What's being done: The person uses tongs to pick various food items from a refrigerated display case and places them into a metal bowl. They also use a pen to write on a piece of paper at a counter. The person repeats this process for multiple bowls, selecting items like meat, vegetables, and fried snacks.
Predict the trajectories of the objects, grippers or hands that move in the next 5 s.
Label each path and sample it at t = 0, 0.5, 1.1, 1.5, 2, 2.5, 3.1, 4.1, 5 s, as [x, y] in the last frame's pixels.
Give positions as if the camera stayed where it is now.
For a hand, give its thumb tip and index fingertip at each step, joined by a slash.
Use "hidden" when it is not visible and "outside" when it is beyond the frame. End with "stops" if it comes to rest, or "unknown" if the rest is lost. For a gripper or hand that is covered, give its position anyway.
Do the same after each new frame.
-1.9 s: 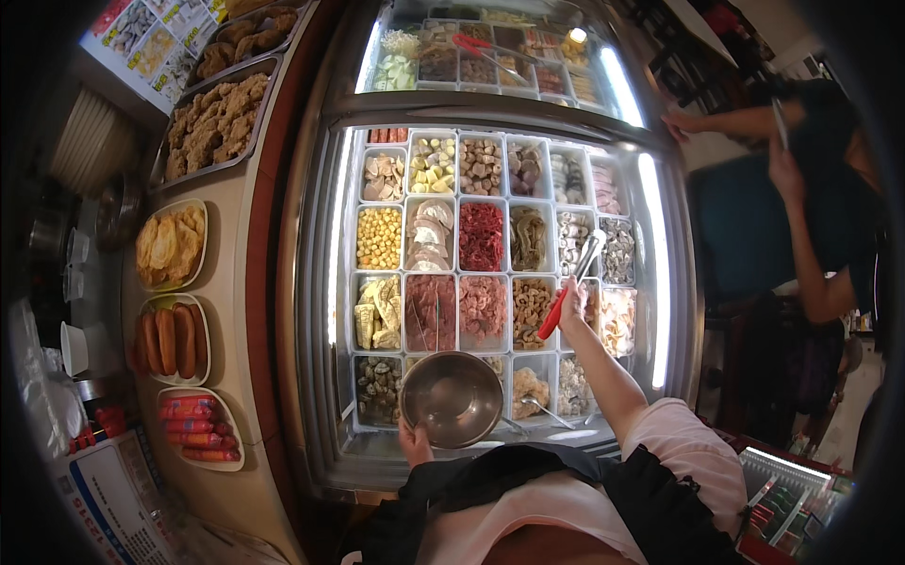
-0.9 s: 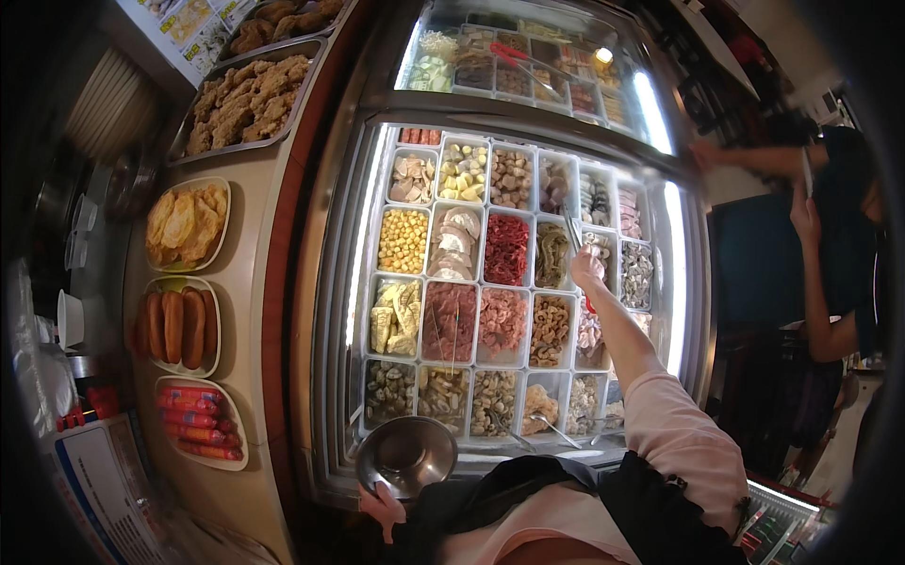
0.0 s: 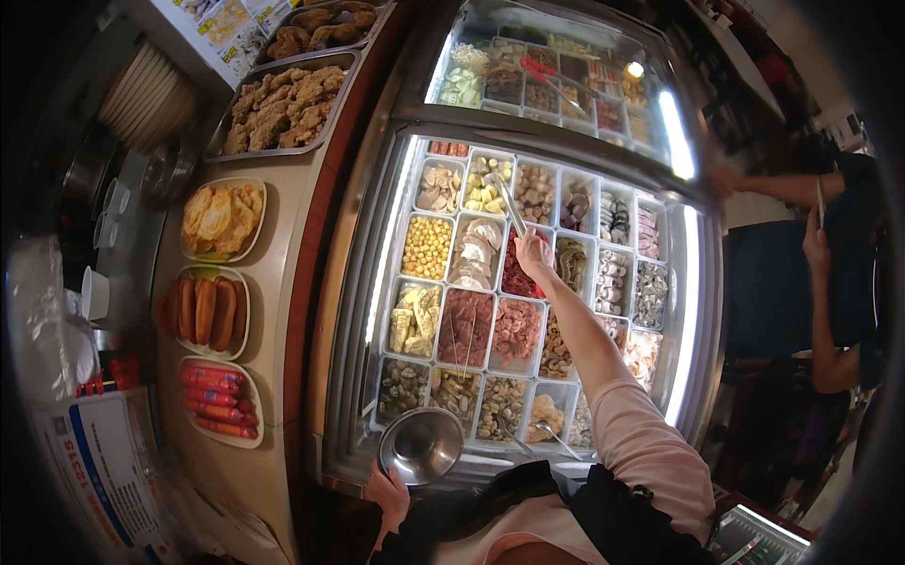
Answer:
stainless steel bowl: [421, 445] [420, 447] [419, 443] [415, 439] [412, 433] [410, 432] [400, 428] [361, 458] [363, 461]
metal tongs with red handle: [518, 226] [532, 223] [589, 367] [541, 405] [532, 393] [532, 391] [537, 401] [504, 441] [483, 439]
left hand: [394, 467]/[376, 460] [392, 470]/[377, 462] [390, 465]/[374, 456] [387, 461]/[370, 452] [384, 456]/[365, 446] [383, 453]/[363, 443] [377, 456]/[354, 447] [353, 490]/[348, 478] [355, 491]/[348, 479]
right hand: [518, 240]/[532, 235] [525, 227]/[540, 226] [582, 360]/[586, 367] [541, 414]/[552, 410] [530, 403]/[541, 400] [532, 404]/[542, 401] [535, 415]/[545, 408] [509, 446]/[515, 440] [485, 447]/[493, 439]

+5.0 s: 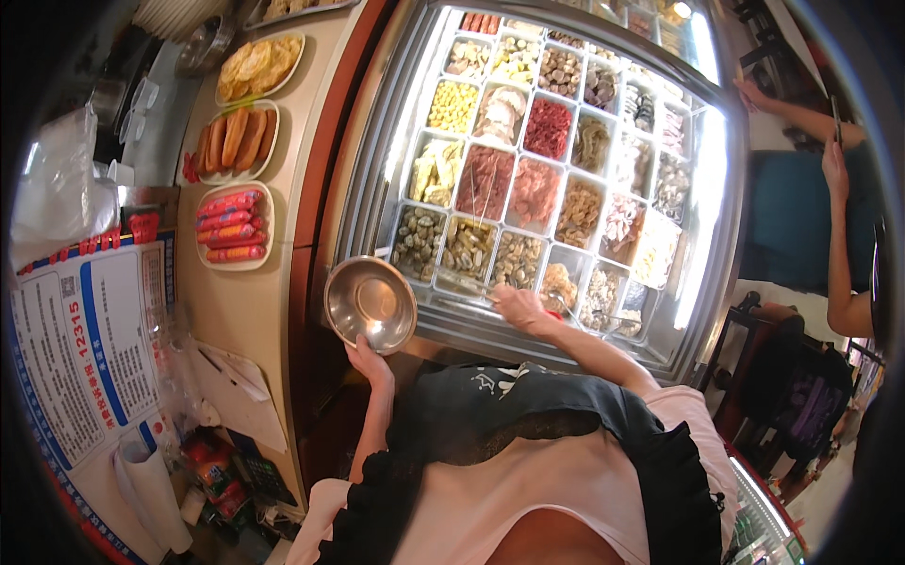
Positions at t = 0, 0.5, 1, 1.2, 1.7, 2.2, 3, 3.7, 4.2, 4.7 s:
stainless steel bowl: [371, 305] [371, 296] [377, 287] [428, 263] [446, 272] stops
metal tongs with red handle: [495, 297] [516, 236] [488, 264] [580, 306] [573, 338] [561, 317] [523, 300] [536, 305] [542, 307] [545, 307]
left hand: [358, 336]/[354, 326] [357, 328]/[351, 320] [362, 315]/[348, 302] [400, 293]/[386, 279] [412, 285]/[393, 272] [407, 286]/[391, 272] [410, 277]/[394, 264] [412, 286]/[397, 271] stops
right hand: [496, 305]/[505, 298] [501, 254]/[513, 246] [498, 304]/[505, 285] [572, 331]/[585, 320] [569, 361]/[581, 355] [557, 334]/[567, 325] [514, 304]/[522, 297] [535, 309]/[539, 305] [532, 312]/[540, 304] [532, 317]/[542, 306]

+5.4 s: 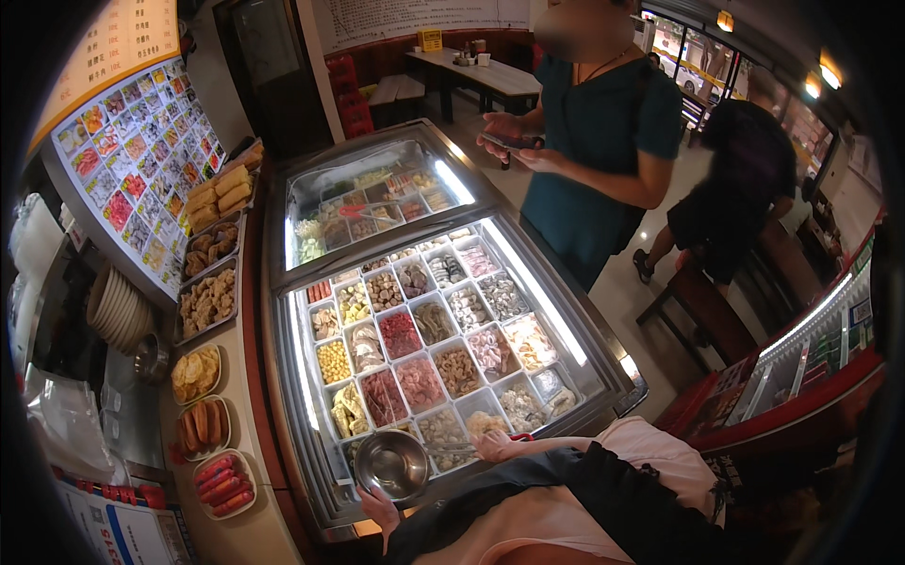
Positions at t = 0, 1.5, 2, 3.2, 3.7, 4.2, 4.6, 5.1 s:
stainless steel bowl: [392, 465] [390, 466] [390, 466] [392, 466] [392, 467] [390, 468] [375, 469] [394, 445]
metal tongs with red handle: [478, 446] [480, 436] [482, 437] [484, 438] [485, 438] [485, 435] [482, 422] [473, 413]
left hand: [373, 487]/[357, 486] [373, 488]/[358, 484] [372, 487]/[358, 485] [373, 489]/[361, 485] [373, 489]/[362, 484] [373, 490]/[363, 487] [364, 490]/[361, 488] [385, 467]/[380, 466]
right hand: [475, 456]/[479, 443] [475, 454]/[480, 435] [475, 454]/[480, 435] [478, 453]/[480, 430] [477, 454]/[480, 430] [479, 451]/[481, 426] [476, 424]/[481, 418] [471, 411]/[474, 410]

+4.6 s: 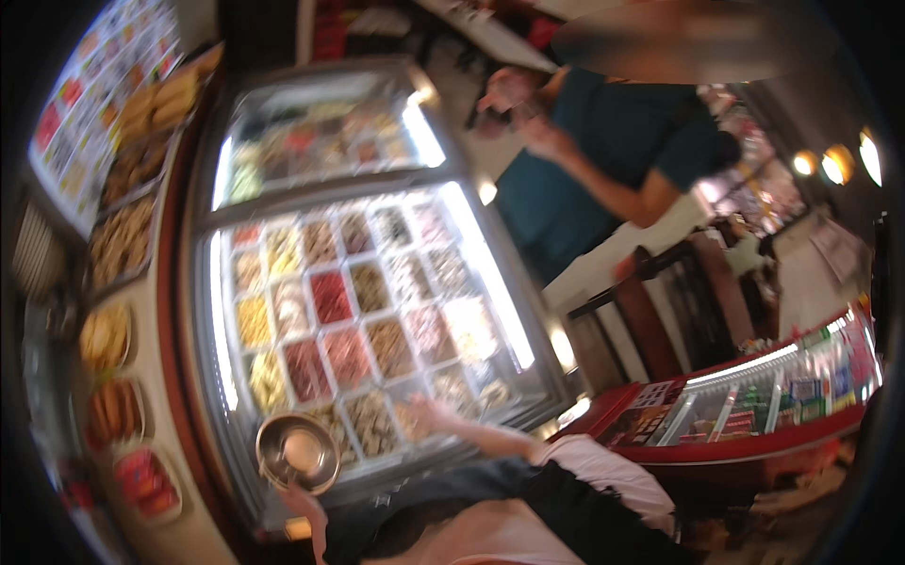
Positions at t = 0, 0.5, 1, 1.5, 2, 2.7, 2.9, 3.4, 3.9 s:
stainless steel bowl: [297, 453] [315, 425] stops
metal tongs with red handle: [413, 410] [402, 396] [405, 379] [393, 376] [390, 370] [390, 372] [401, 367] [401, 352] [396, 374]
left hand: [287, 479]/[283, 475] [307, 450]/[300, 447] [311, 446]/[301, 446] [312, 456]/[304, 454] stops
right hand: [407, 412]/[411, 404] [400, 394]/[404, 393] [401, 383]/[400, 372] [388, 377]/[388, 373] [388, 373]/[385, 366] [388, 373]/[387, 369] [398, 370]/[399, 368] [393, 356]/[394, 347] [396, 374]/[396, 373]

